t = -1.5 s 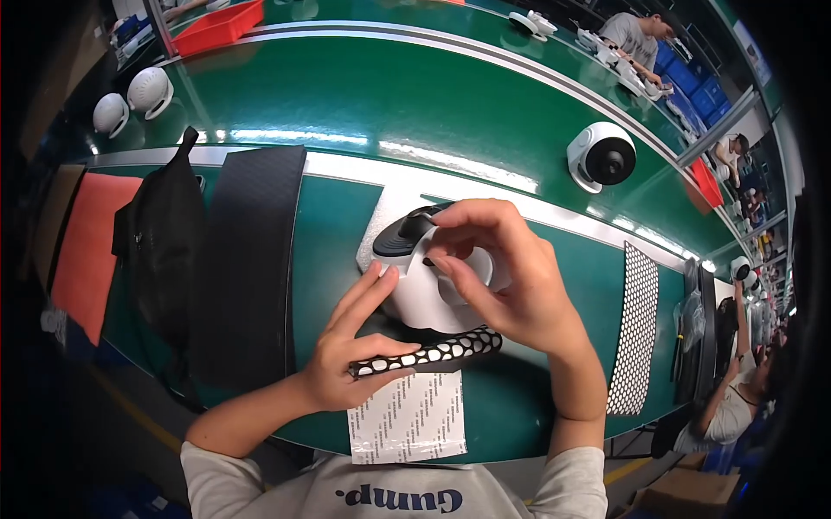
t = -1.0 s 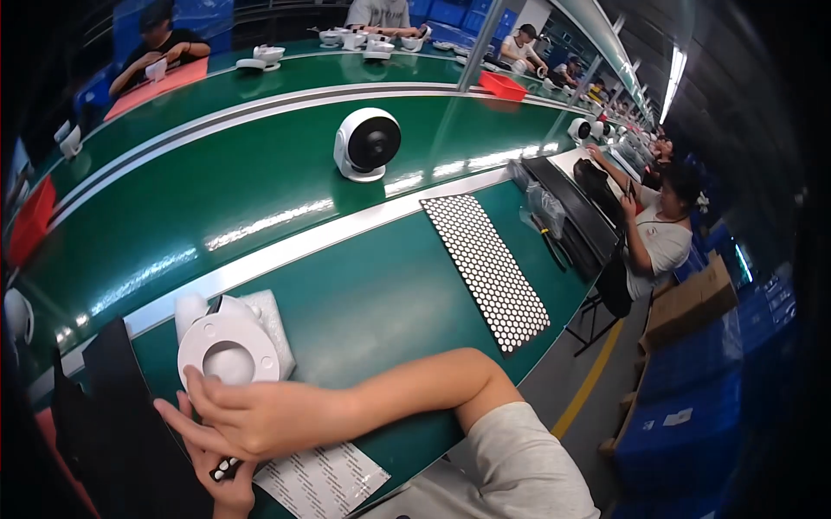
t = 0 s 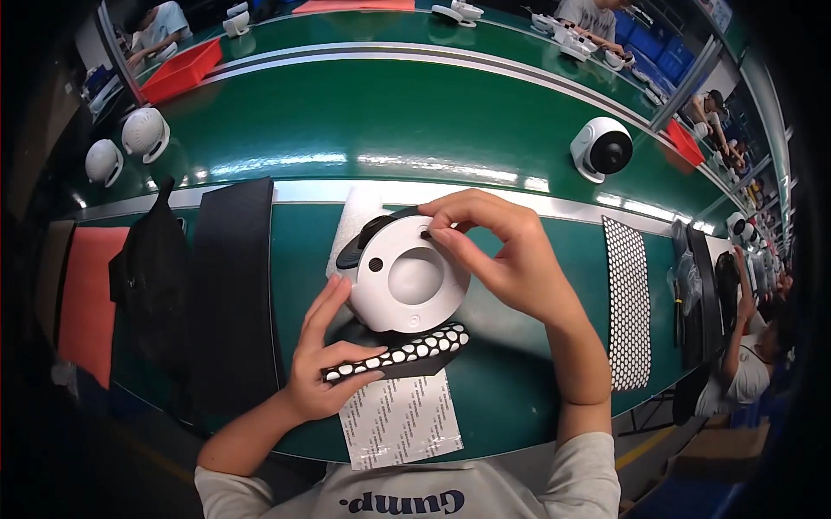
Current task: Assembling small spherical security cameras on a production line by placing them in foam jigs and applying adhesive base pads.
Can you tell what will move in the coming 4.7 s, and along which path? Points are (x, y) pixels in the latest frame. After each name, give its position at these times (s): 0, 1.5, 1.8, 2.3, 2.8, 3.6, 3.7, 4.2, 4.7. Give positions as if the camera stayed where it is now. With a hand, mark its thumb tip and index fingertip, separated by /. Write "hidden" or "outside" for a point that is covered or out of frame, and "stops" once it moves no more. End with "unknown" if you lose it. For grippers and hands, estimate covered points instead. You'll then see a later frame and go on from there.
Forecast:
black adhesive pad sheet with white backing: (396, 372) (383, 360) (383, 358) (390, 365) (390, 361) (375, 394) (401, 381) (359, 391) (351, 392)
small round black pad: (426, 235) (383, 227) stops
left hand: (377, 372)/(379, 354) (344, 359)/(346, 346) (345, 358)/(349, 346) (356, 357)/(353, 337) (354, 357)/(350, 341) (322, 375)/(311, 353) (360, 373)/(344, 340) (349, 373)/(346, 358) (296, 360)/(284, 340)
right hand: (442, 236)/(436, 227) (730, 319)/(736, 300) (734, 324)/(742, 296) (736, 309)/(745, 307) (729, 311)/(729, 314) (399, 384)/(401, 350) (417, 375)/(419, 352) (430, 353)/(420, 324) (418, 359)/(398, 328)

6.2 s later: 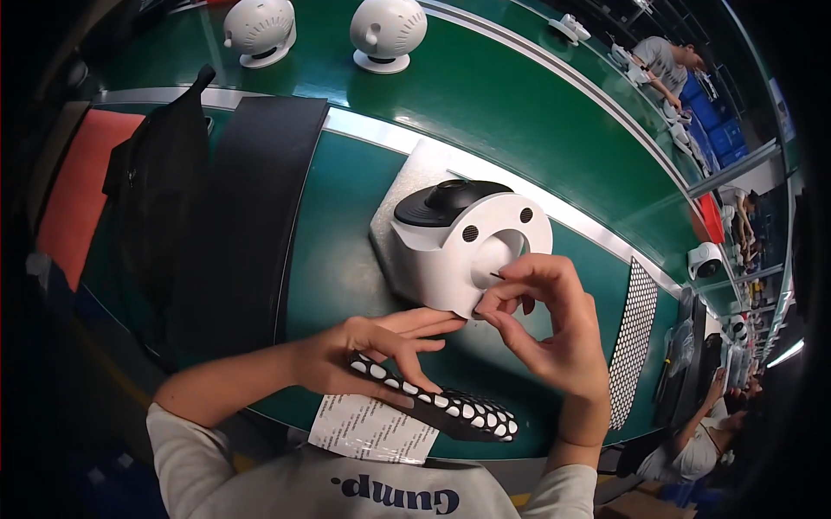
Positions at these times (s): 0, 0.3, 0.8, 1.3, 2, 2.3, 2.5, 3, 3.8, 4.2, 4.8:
white spherical camera with black face: (465, 247) (465, 247) (497, 250) (573, 288) (460, 232) (452, 228) (418, 209) (224, 347) (606, 146) stops
black adhesive pad sheet with white backing: (409, 405) (413, 395) (423, 388) (405, 394) (380, 389) (381, 377) (369, 367) (343, 388) (300, 369) (283, 317) (253, 317)
small round black pad: (478, 314) (474, 308) (415, 289) (415, 289) (415, 289) (415, 289) (415, 289) hidden hidden hidden hidden
small round black pad: (497, 275) (505, 279) (516, 285) (526, 291) (483, 278) (477, 277) (462, 261) hidden hidden hidden hidden
left hand: (406, 406)/(429, 397) (407, 391)/(427, 379) (394, 387)/(415, 361) (369, 376)/(367, 354) (353, 386)/(374, 361) (356, 369)/(376, 346) (340, 348)/(354, 331) (320, 370)/(338, 357) (279, 353)/(290, 344) (267, 294)/(275, 284) unknown
right hand: (501, 315)/(509, 270) (494, 316)/(511, 276) (549, 300)/(565, 289) (535, 297)/(528, 292) (504, 284)/(496, 271) (491, 287)/(490, 269) (470, 305)/(475, 263) (372, 314)/(382, 290) (569, 186)/(574, 172) (593, 188)/(593, 194) (575, 196)/(581, 203)

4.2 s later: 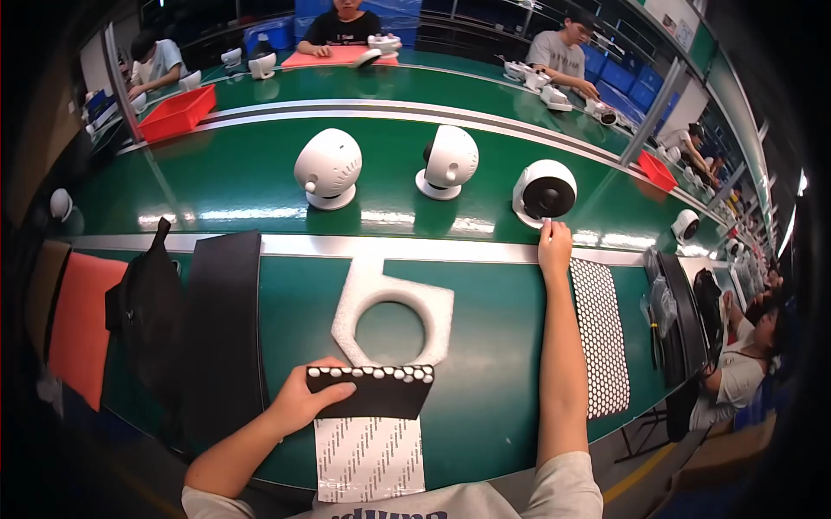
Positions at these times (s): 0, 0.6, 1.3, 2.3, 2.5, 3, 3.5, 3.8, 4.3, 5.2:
white spherical camera with black face: (544, 193) (544, 195) (576, 210) stops
white spherical camera with black face: (327, 167) (327, 167) (360, 163) (359, 219) (318, 314) (334, 331) (334, 331) (334, 331) (330, 338) (340, 329)
black adhesive pad sheet with white backing: (370, 402) (344, 411) (317, 420) (338, 425) (343, 443) (326, 412) (314, 420) (311, 422) (334, 423) (334, 411)
small round black pad: hidden hidden hidden hidden hidden hidden hidden hidden (342, 304) (324, 297)
small round black pad: hidden hidden hidden hidden hidden hidden hidden hidden (338, 263) (362, 277)
right hand: (544, 223)/(546, 227) (533, 235)/(539, 238) (342, 220)/(352, 207) (443, 211)/(415, 195) (381, 300)/(364, 291) (357, 401)/(359, 343) (351, 406)/(353, 390) (356, 411)/(327, 386) (350, 305)/(352, 261) (380, 279)/(377, 259)

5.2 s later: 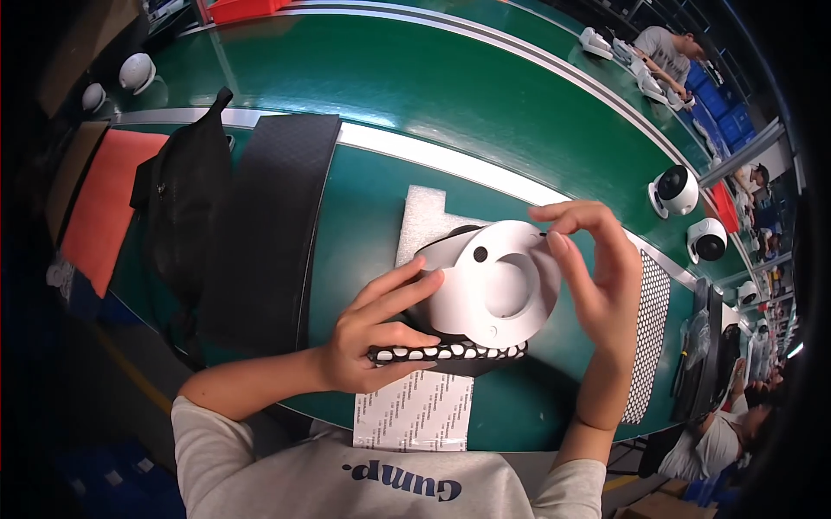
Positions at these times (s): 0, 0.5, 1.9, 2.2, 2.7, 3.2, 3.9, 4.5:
white spherical camera with black face: (490, 283) (486, 281) (479, 271) (481, 269) (484, 264) (483, 269) (476, 259) (476, 251)
black adhesive pad sheet with white backing: (435, 368) (437, 359) (436, 364) (443, 401) (440, 389) (444, 384) (444, 383) (438, 375)
small round black pad: hidden hidden hidden (497, 324) (466, 309) (482, 318) stops
small round black pad: hidden hidden hidden (501, 286) (519, 291) (534, 296) (519, 294) (514, 284)
left hand: (421, 358)/(432, 343) (420, 351)/(428, 334) (428, 362)/(411, 346) (422, 415)/(415, 397) (422, 404)/(414, 383) (413, 397)/(413, 379) (413, 387)/(412, 372) (405, 368)/(402, 356)
right hand: (552, 240)/(555, 216) (537, 248)/(534, 231) (512, 334)/(531, 304) (518, 321)/(519, 282) (511, 354)/(481, 312) (549, 295)/(547, 293) (532, 295)/(534, 289) (557, 200)/(550, 182)

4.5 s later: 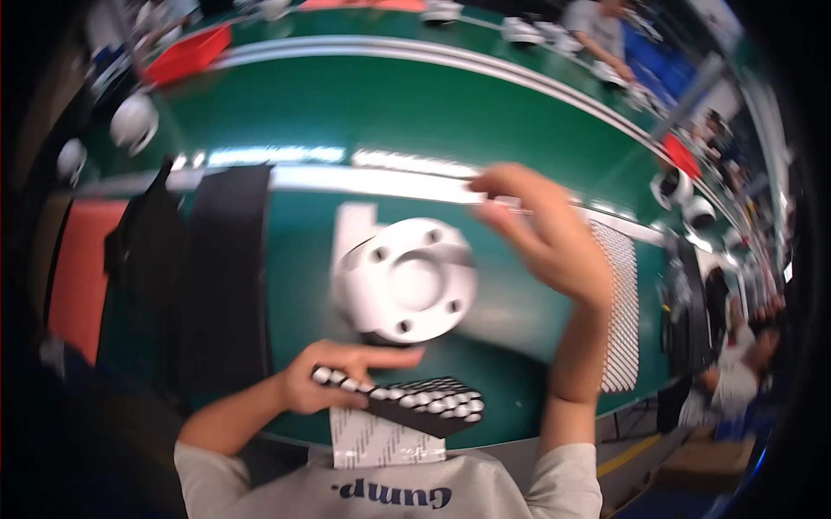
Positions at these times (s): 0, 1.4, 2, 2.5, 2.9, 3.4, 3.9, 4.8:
white spherical camera with black face: (406, 280) (481, 130) (507, 136) (599, 166) stops
black adhesive pad sheet with white backing: (403, 407) (381, 366) (382, 362) (393, 368) (384, 366) (389, 366) (374, 363) (377, 365)
left hand: (367, 406)/(362, 395) (346, 356)/(336, 350) (349, 350)/(340, 341) (365, 363)/(358, 347) (354, 363)/(344, 348) (360, 364)/(352, 349) (340, 354)/(333, 343) (344, 360)/(334, 347)
right hand: (482, 208)/(474, 189) (462, 169)/(469, 169) (484, 171)/(517, 168) (556, 468)/(574, 468) outside/(569, 503) outside outside (675, 518)/outside

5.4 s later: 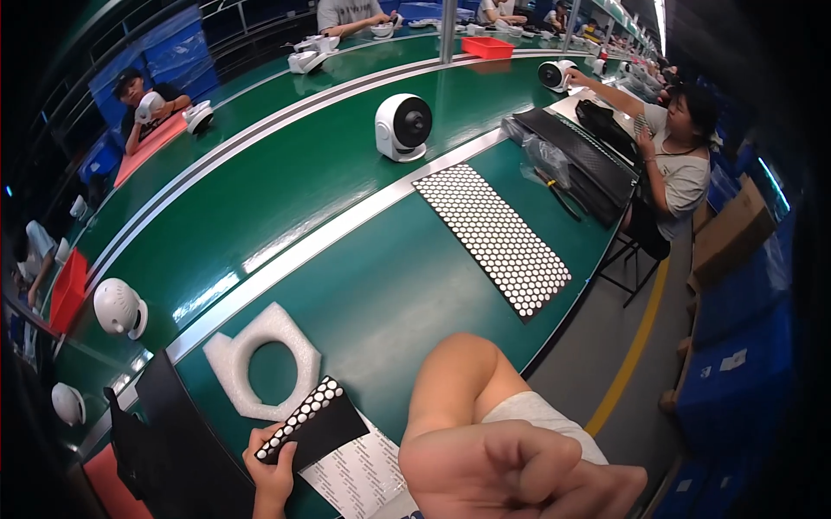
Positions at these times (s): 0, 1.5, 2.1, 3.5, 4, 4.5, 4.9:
right hand: outside outside/(583, 516) unknown

